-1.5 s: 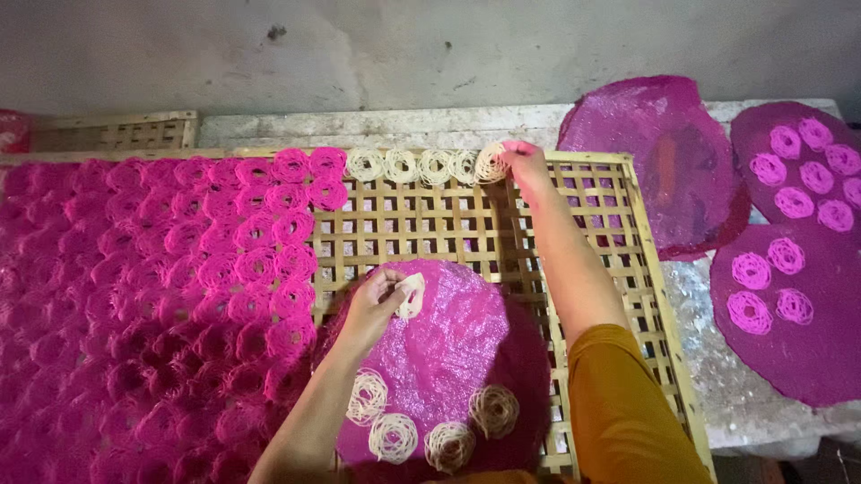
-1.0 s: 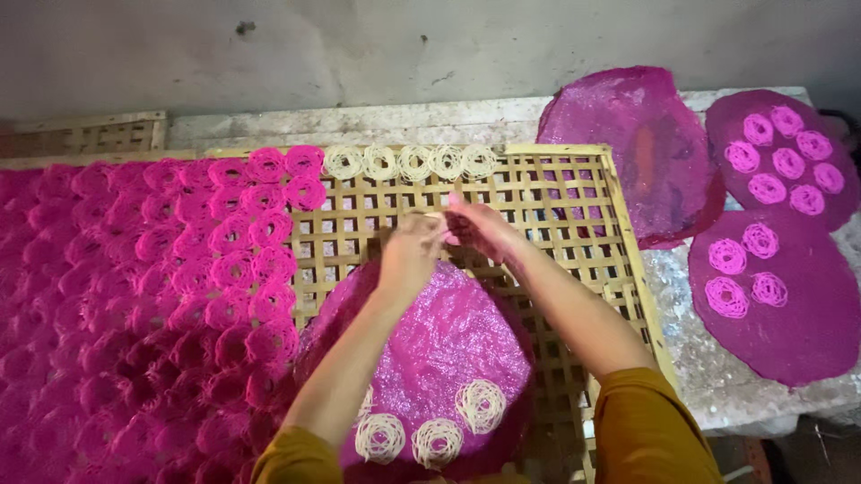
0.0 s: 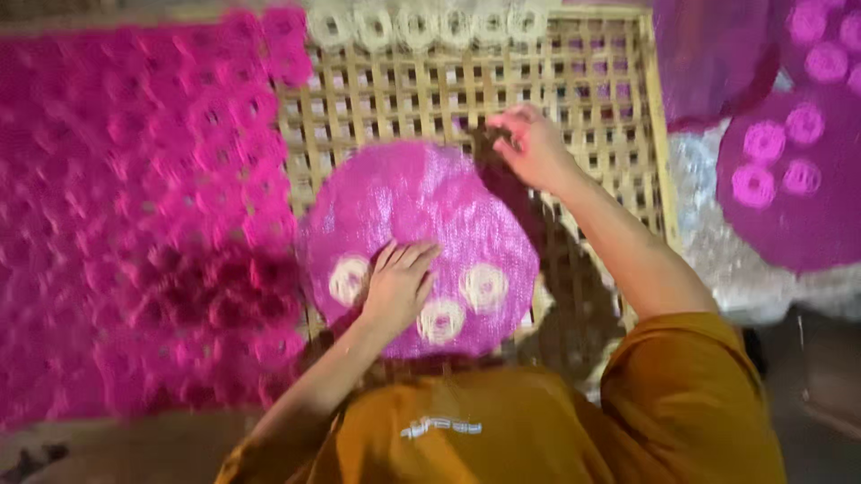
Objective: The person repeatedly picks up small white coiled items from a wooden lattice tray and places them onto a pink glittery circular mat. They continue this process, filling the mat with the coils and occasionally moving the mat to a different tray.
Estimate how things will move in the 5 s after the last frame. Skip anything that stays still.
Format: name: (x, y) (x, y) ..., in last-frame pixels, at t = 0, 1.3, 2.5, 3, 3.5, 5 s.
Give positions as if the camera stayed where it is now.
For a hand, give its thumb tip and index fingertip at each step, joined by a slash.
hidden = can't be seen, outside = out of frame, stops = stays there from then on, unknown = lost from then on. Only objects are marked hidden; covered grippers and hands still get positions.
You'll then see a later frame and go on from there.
white noodle coil: (350, 280) (350, 280) (350, 280) (354, 282) (356, 277) (627, 25)
white noodle coil: (440, 320) (454, 275) (511, 98) (589, 25) (595, 20) (595, 20)
white noodle coil: (482, 286) (524, 216) (560, 23) stops
left hand: (431, 277)/(435, 250) (451, 270)/(453, 262) (499, 168)/(493, 132) (342, 304)/(335, 275) (346, 268)/(338, 256) (376, 332)/(371, 331)
right hand: (501, 149)/(494, 128) (525, 207)/(518, 192) (519, 90)/(513, 85) (597, 11)/outside (491, 117)/(485, 100) (637, 4)/(635, 6)

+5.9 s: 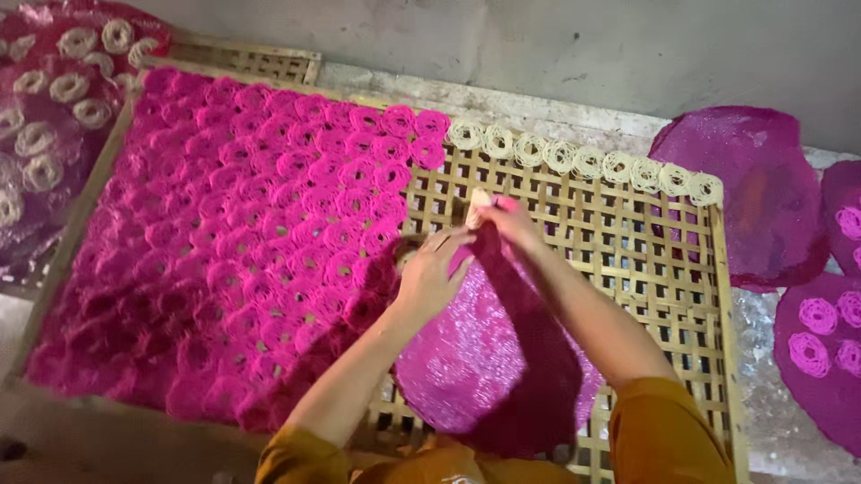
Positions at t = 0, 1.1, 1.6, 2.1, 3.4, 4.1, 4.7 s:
white noodle coil: (478, 208) (461, 154) stops
round pink glittery mat: (495, 343) (500, 337) (560, 354) (728, 455) (226, 288) stops
white noodle coil: hidden hidden (504, 257) (504, 257) (512, 244) (489, 163) (491, 165)
white noodle coil: hidden hidden (459, 269) (459, 269) (459, 269) (461, 273) (515, 240)
left hand: (468, 260)/(468, 237) (425, 292)/(422, 276) (541, 394)/(539, 361) (611, 423)/(620, 364) (446, 283)/(438, 255) (455, 280)/(454, 267) (495, 261)/(487, 230)
right hand: (478, 203)/(475, 199) (478, 273)/(478, 260) (591, 327)/(589, 321) (772, 422)/(792, 400) (508, 240)/(515, 243) (490, 154)/(495, 145) (518, 226)/(508, 220)

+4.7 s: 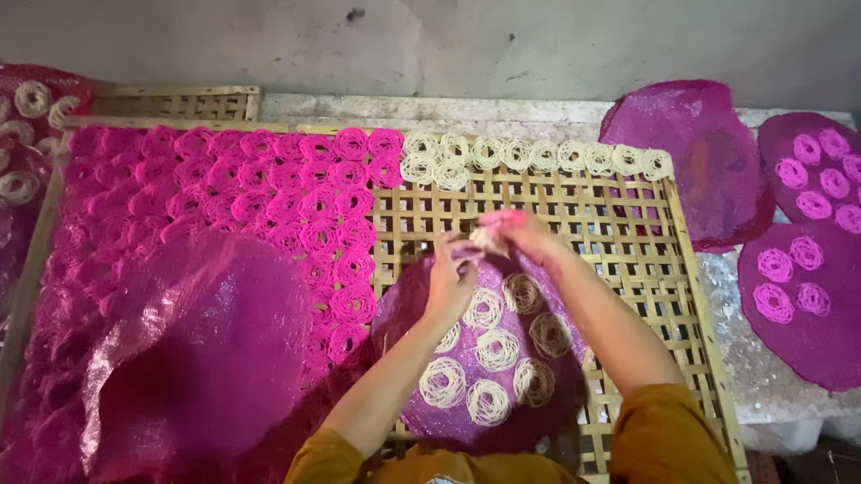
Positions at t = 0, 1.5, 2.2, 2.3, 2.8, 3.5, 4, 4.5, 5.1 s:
white noodle coil: (487, 242) (476, 179) (476, 179) (476, 179) (476, 179) (468, 180) (478, 178) stops
white noodle coil: (522, 293) (512, 268) (506, 179) stops
white noodle coil: (483, 308) (480, 304) (480, 308) (481, 299) (522, 236) (586, 297) (607, 323) (597, 321) (533, 174)
left hand: (472, 266)/(458, 236) (460, 297)/(455, 285) (469, 306)/(470, 297) (468, 296)/(469, 290) (492, 247)/(498, 238) (491, 178)/(487, 173) (503, 171)/(497, 170) (483, 172)/(497, 161) (446, 226)/(453, 212)
right hand: (488, 226)/(478, 221) (518, 263)/(514, 260) (513, 159)/(513, 148) (517, 167)/(520, 156) (522, 230)/(513, 226) (604, 296)/(590, 287) (623, 325)/(607, 312) (616, 318)/(597, 309) (537, 161)/(530, 153)

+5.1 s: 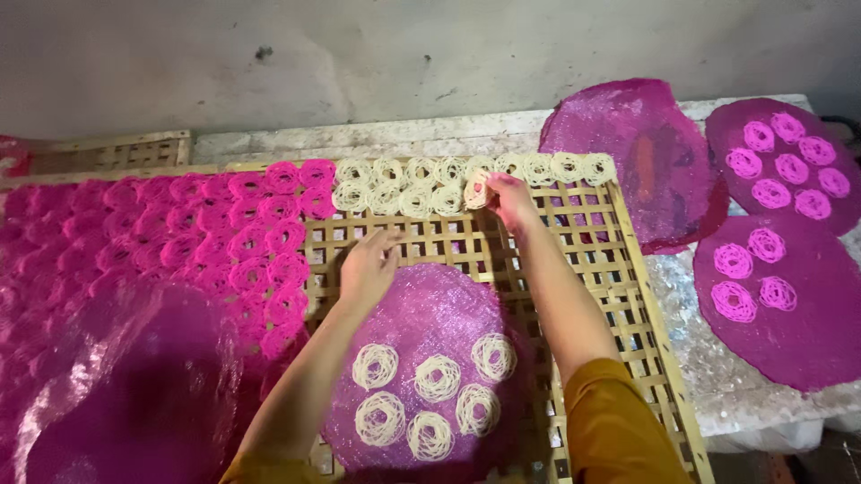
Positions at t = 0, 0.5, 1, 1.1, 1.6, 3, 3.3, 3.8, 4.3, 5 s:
white noodle coil: (375, 366) (375, 366) (375, 366) (375, 366) (375, 366) (379, 365) (378, 363) (462, 346) (575, 190) (572, 194)
white noodle coil: (437, 378) (437, 378) (437, 378) (442, 377) (444, 379) (546, 195) stops
white noodle coil: (494, 356) (494, 356) (486, 349) (485, 347) (515, 239) (515, 195) stops
white noodle coil: (430, 436) (430, 436) (430, 436) (430, 436) (430, 436) (430, 436) (430, 436) (430, 436) (422, 428) (412, 419)
left hand: (394, 250)/(400, 235) (383, 336)/(385, 318) (426, 364)/(423, 348) (427, 364)/(424, 350) (441, 376)/(438, 367) (368, 362)/(364, 335) (365, 358)/(359, 348) (461, 361)/(454, 335) (462, 399)/(459, 372) (472, 396)/(467, 386)
right hand: (486, 174)/(480, 167) (489, 225)/(486, 210) (495, 361)/(488, 344) (495, 353)/(494, 343) (513, 226)/(513, 212) (547, 184)/(545, 173) (549, 191)/(559, 164) (454, 326)/(446, 326) (570, 178)/(573, 168) (527, 287)/(521, 288)

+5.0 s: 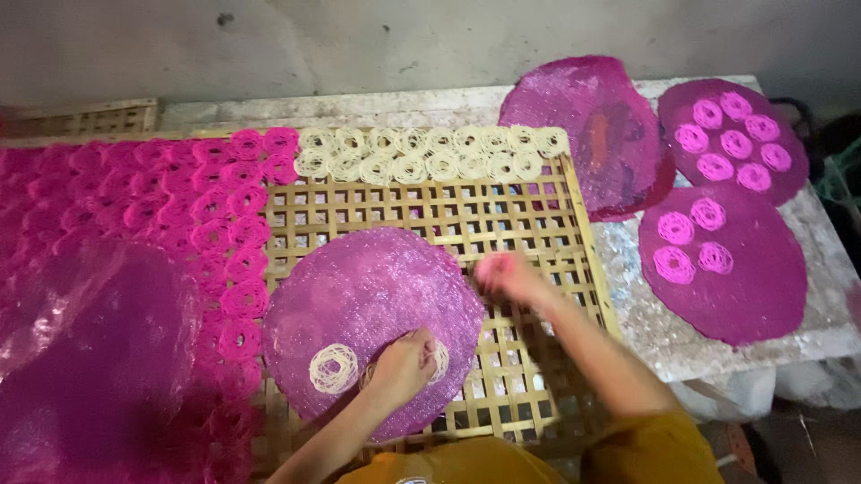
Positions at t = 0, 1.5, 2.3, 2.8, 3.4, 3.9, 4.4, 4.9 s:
round pink glittery mat: (374, 332) (374, 332) (390, 322) (417, 312) (378, 329) stops
white noodle coil: (334, 368) (334, 368) (334, 368) (334, 368) (334, 368) (341, 362) (362, 352) (334, 213)
white noodle coil: (370, 375) (557, 164) stops
left hand: (433, 360)/(429, 350) (308, 350)/(282, 329) (334, 340)/(308, 307) (362, 331)/(339, 306) (348, 344)/(333, 314) (363, 388)/(362, 374) (365, 387)/(367, 373) (342, 375)/(343, 359)
right hand: (490, 258)/(485, 260) (551, 193)/(551, 183) (484, 269)/(491, 262) (513, 256)/(518, 248) (413, 323)/(410, 308) (391, 355)/(393, 349) (409, 356)/(412, 352) (360, 198)/(357, 187)

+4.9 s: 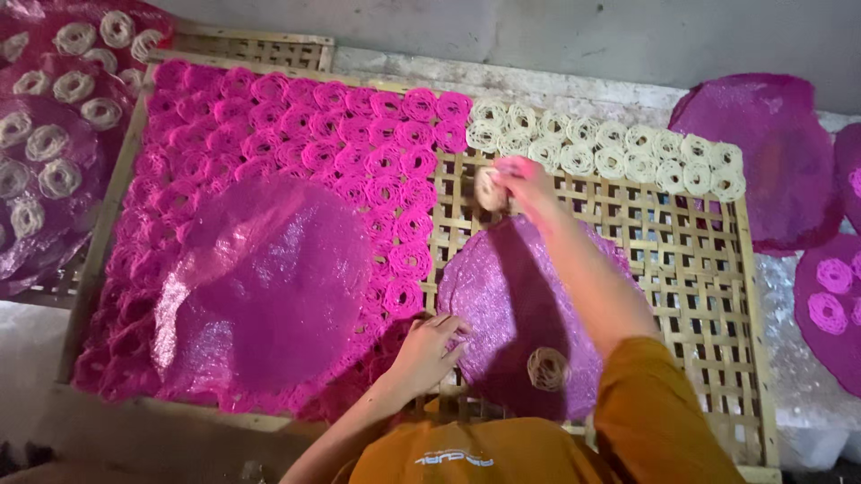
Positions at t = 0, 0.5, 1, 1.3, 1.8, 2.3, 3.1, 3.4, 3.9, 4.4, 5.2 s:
round pink glittery mat: (538, 316) (538, 316) (538, 316) (538, 316) (538, 316) (538, 316) (538, 316) (538, 316) (538, 316) (550, 265) (206, 285)
white noodle coil: (491, 190) (452, 165) stops
white noodle coil: (548, 368) (548, 368) (541, 366) (547, 367) (544, 363) (542, 357) (521, 193) (478, 163) stops
left hand: (464, 348)/(465, 333) (452, 341)/(453, 328) (430, 159)/(430, 151) (426, 142)/(423, 139) (422, 141)/(417, 143) (475, 301)/(484, 297) (486, 397)/(505, 376) (495, 394)/(510, 379) (497, 390)/(504, 379) (466, 267)/(469, 268) (124, 365)/(125, 373)
right hand: (493, 176)/(491, 164) (470, 162)/(470, 142) (541, 360)/(538, 344) (548, 387)/(552, 371) (522, 376)/(530, 367) (521, 369)/(529, 361) (517, 181)/(515, 166) (472, 149)/(471, 132) (499, 166)/(495, 146) (612, 335)/(628, 323) (558, 292)/(567, 278)

